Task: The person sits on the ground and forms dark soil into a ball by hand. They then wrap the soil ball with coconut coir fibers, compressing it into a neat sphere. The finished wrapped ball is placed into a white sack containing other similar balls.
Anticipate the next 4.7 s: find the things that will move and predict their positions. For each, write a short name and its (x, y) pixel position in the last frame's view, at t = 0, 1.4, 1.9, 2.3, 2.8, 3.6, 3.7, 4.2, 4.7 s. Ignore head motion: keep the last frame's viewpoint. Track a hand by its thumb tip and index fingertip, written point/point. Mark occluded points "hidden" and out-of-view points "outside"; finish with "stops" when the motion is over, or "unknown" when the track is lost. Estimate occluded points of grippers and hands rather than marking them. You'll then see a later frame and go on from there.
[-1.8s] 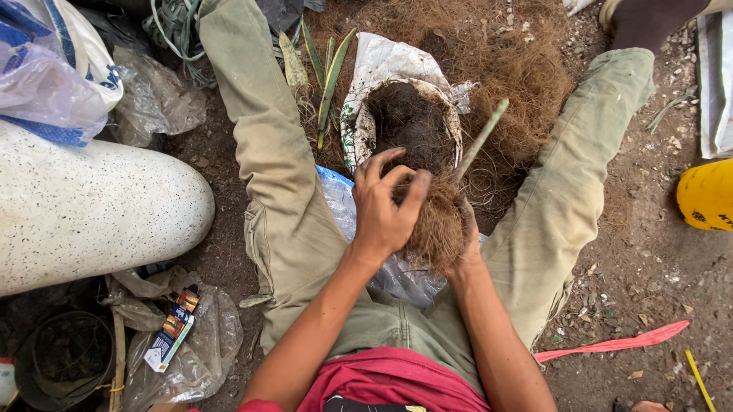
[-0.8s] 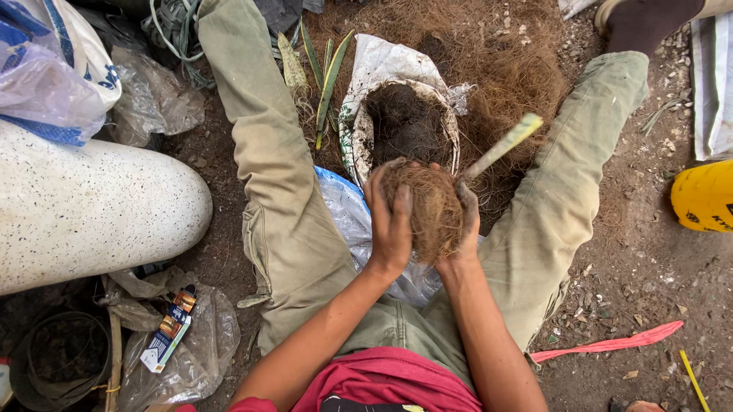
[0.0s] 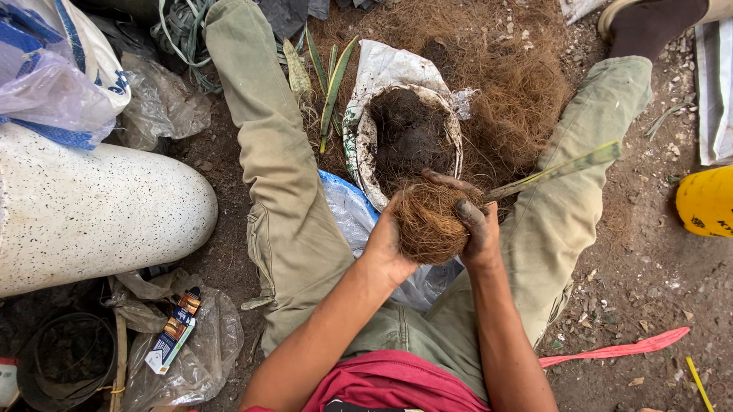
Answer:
coir-wrapped soil ball with snake plant leaf: (432, 221) (452, 208) (430, 221) (439, 209) (425, 213) (424, 199) (419, 196) (415, 203) (400, 198)
left hand: (403, 185)/(429, 188) (472, 254)/(466, 200) (408, 180)/(426, 178) (459, 244)/(442, 193) (411, 177)/(427, 174) (445, 202)/(415, 150) (426, 189)/(415, 159) (410, 185)/(398, 155) (387, 175)/(394, 166)
right hand: (464, 203)/(438, 175) (490, 200)/(462, 177) (466, 194)/(439, 177) (477, 192)/(454, 175) (461, 199)/(434, 171) (473, 154)/(437, 141) (455, 164)/(434, 150) (430, 194)/(427, 169) (418, 210)/(424, 162)

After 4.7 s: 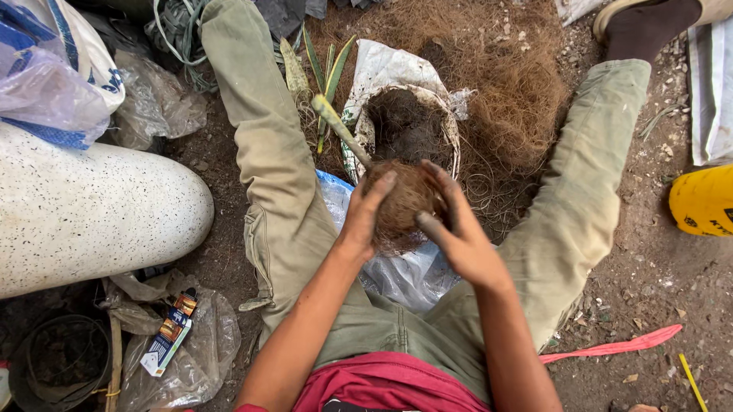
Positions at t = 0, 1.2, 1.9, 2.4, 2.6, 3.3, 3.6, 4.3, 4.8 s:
coir-wrapped soil ball with snake plant leaf: (403, 203) (412, 223) (416, 225) (414, 226) (416, 226) (495, 161) (491, 165) (491, 184) (501, 174)
handful of loose coir fibers: hidden (544, 125) (533, 158) (518, 165) (535, 128) (570, 142) (575, 137) (587, 73) outside
left hand: (391, 180)/(397, 171) (392, 195)/(439, 188) (404, 200)/(439, 191) (398, 201)/(433, 196) (403, 197)/(436, 196) (481, 128)/(507, 131) (487, 133)/(497, 127) (495, 163)/(478, 138) (512, 151)/(494, 135)
right hand: (421, 215)/(427, 168) (590, 154)/(589, 150) (580, 162)/(558, 149) (520, 162)/(562, 153) (572, 144)/(579, 140) (629, 179)/(597, 140) (668, 145)/(654, 118) (624, 59)/(617, 60) outside

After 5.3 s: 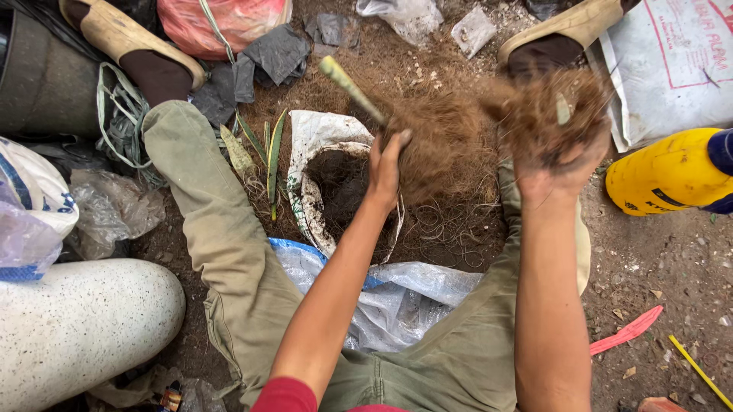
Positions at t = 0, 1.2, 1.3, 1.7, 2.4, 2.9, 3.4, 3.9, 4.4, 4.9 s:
coir-wrapped soil ball with snake plant leaf: (426, 151) (363, 191) (363, 200) (361, 208) (383, 203) (395, 214) (364, 230) (343, 229) (355, 248) (363, 264)
handful of loose coir fibers: (550, 112) (417, 185) (389, 176) (374, 196) hidden hidden hidden hidden hidden hidden
left hand: (407, 133)/(405, 124) (325, 172)/(362, 157) (326, 178)/(368, 162) (327, 179)/(370, 164) (394, 279)/(363, 182) (384, 258)/(335, 184) (374, 248)/(345, 206) (317, 228)/(340, 210) (336, 242)/(359, 230) (356, 260)/(374, 240)
right hand: (611, 113)/(578, 88) (413, 218)/(441, 163) (379, 229)/(396, 170) (366, 244)/(373, 185) (372, 225)/(423, 178) (436, 197)/(397, 187) (400, 215)/(374, 207) (369, 260)/(383, 197) (367, 278)/(371, 226) (374, 275)/(358, 228)

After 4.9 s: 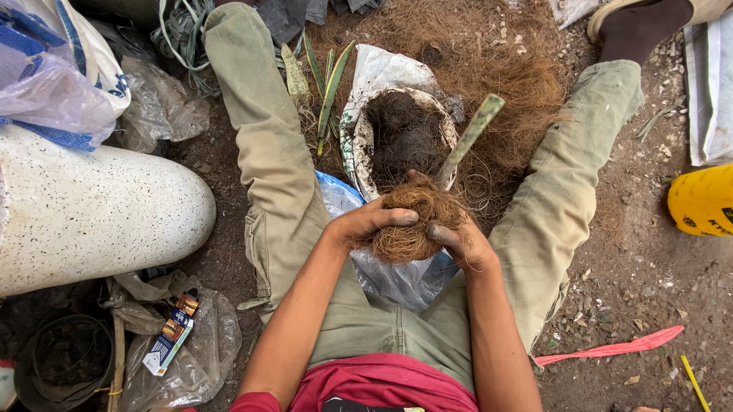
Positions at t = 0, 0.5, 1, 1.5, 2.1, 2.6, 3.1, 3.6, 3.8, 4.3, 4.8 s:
coir-wrapped soil ball with snake plant leaf: (415, 222) (421, 228) (421, 237) (464, 193) (435, 200) (413, 212) (415, 216) (439, 196) (418, 202) (408, 213) (420, 199)
left hand: (410, 216)/(426, 203) (412, 215)/(429, 206) (413, 214)/(430, 219) (382, 163)/(420, 163) (445, 219)/(399, 168) (392, 184)/(416, 181) (376, 175)/(427, 188) (440, 250)/(406, 166) (446, 226)/(426, 176) (382, 173)/(411, 172) (353, 197)/(361, 141)
right hand: (432, 234)/(417, 186) (479, 216)/(418, 172) (445, 220)/(421, 192) (507, 189)/(478, 167) (471, 187)/(460, 165) (423, 218)/(414, 183) (425, 214)/(416, 194) (482, 175)/(450, 165) (462, 185)/(428, 173) (423, 192)/(410, 172) (465, 178)/(430, 167)

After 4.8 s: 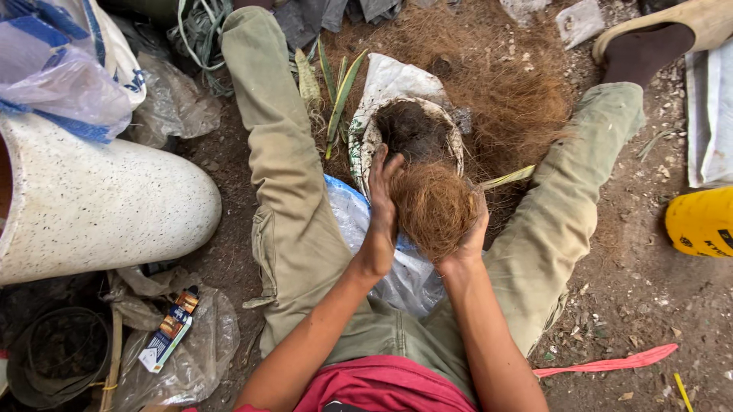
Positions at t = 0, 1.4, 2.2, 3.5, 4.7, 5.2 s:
coir-wrapped soil ball with snake plant leaf: (434, 207) (443, 209) (438, 212) (436, 205) (424, 232) (435, 227)
left hand: (372, 202)/(379, 147) (463, 243)/(441, 184) (424, 245)/(404, 173) (461, 230)/(434, 174) (388, 178)/(424, 187) (413, 195)/(392, 145)
right hand: (478, 188)/(443, 175) (477, 193)/(448, 174) (477, 182)/(442, 168) (475, 195)/(450, 179) (422, 231)/(408, 197) (467, 197)/(440, 191)

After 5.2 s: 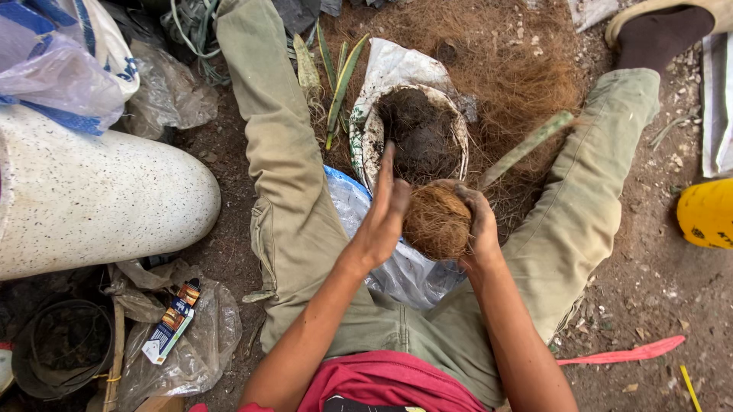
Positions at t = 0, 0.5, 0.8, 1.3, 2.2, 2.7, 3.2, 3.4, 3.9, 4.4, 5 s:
coir-wrapped soil ball with snake plant leaf: (436, 221) (431, 216) (423, 219) (417, 211) (415, 223) (415, 237) (391, 219) (381, 213) (383, 213) (387, 214) (390, 215)
thin string: hidden hidden hidden (481, 195) (487, 189) (483, 190) (483, 180) (460, 185) (445, 191) (460, 198) (485, 187)
left hand: (411, 188)/(391, 137) (448, 217)/(438, 183) (411, 202)/(430, 191) (395, 186)/(433, 178) (396, 193)/(450, 187) (399, 205)/(433, 204) (364, 187)/(420, 180) (353, 177)/(405, 171) (356, 180)/(407, 176) (361, 181)/(406, 176) (362, 181)/(413, 175)
right hand: (469, 190)/(441, 183) (469, 195)/(445, 183) (532, 190)/(517, 179) (480, 201)/(486, 199) (492, 200)/(489, 198) (478, 194)/(484, 197) (480, 184)/(476, 178) (459, 191)/(460, 174) (452, 198)/(457, 181) (462, 203)/(464, 196) (483, 198)/(484, 196)

